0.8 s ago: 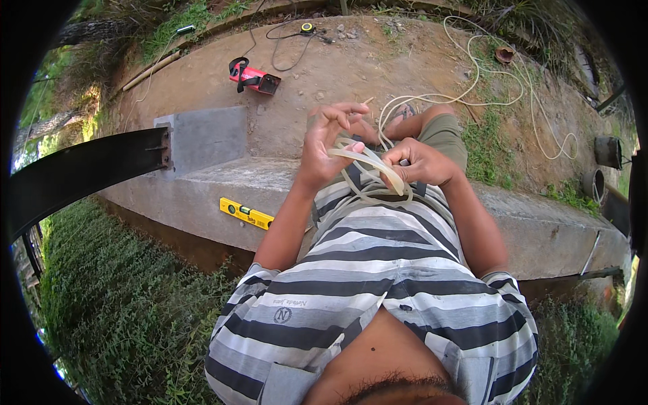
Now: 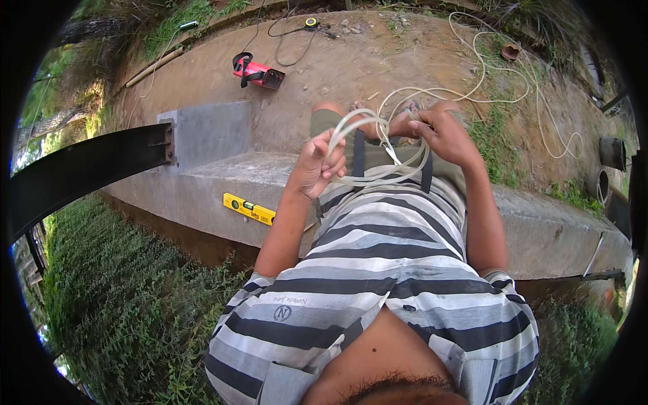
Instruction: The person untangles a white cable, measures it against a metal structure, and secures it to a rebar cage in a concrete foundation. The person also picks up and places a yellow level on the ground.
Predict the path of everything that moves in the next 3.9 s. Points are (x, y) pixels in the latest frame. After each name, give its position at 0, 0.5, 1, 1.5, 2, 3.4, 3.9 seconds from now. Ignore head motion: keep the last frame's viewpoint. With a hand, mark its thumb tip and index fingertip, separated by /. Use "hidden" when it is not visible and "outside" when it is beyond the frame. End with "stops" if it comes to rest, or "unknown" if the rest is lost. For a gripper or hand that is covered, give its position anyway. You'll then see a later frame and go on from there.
long white cable: (383, 152) (381, 174) (377, 158) (383, 158) (386, 143) (348, 112) (360, 85)
left hand: (320, 135)/(340, 146) (386, 179)/(374, 157) (373, 151)/(364, 143) (374, 152)/(373, 145) (379, 144)/(374, 140) (307, 100)/(277, 69) (183, 112)/(183, 120)
right hand: (415, 124)/(422, 130) (387, 175)/(389, 172) (365, 160)/(365, 166) (376, 154)/(365, 163) (381, 142)/(381, 130) (384, 144)/(392, 138) (499, 76)/(506, 83)

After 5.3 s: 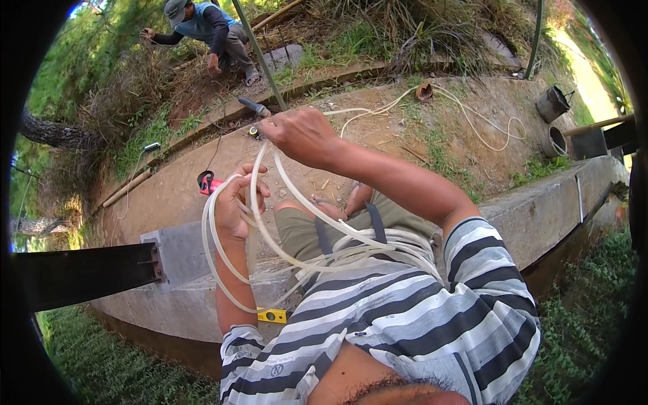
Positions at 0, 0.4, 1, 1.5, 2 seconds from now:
long white cable: (257, 211) (255, 219) (225, 234) (191, 259) (231, 252)
left hand: (244, 166)/(260, 168) (248, 183)/(253, 185) (100, 310)/(108, 314) (83, 274)/(84, 266) (218, 235)/(207, 212)
right hand: (277, 131)/(278, 130) (283, 123)/(284, 120) (512, 94)/(515, 90) (381, 72)/(385, 69) (285, 207)/(288, 201)

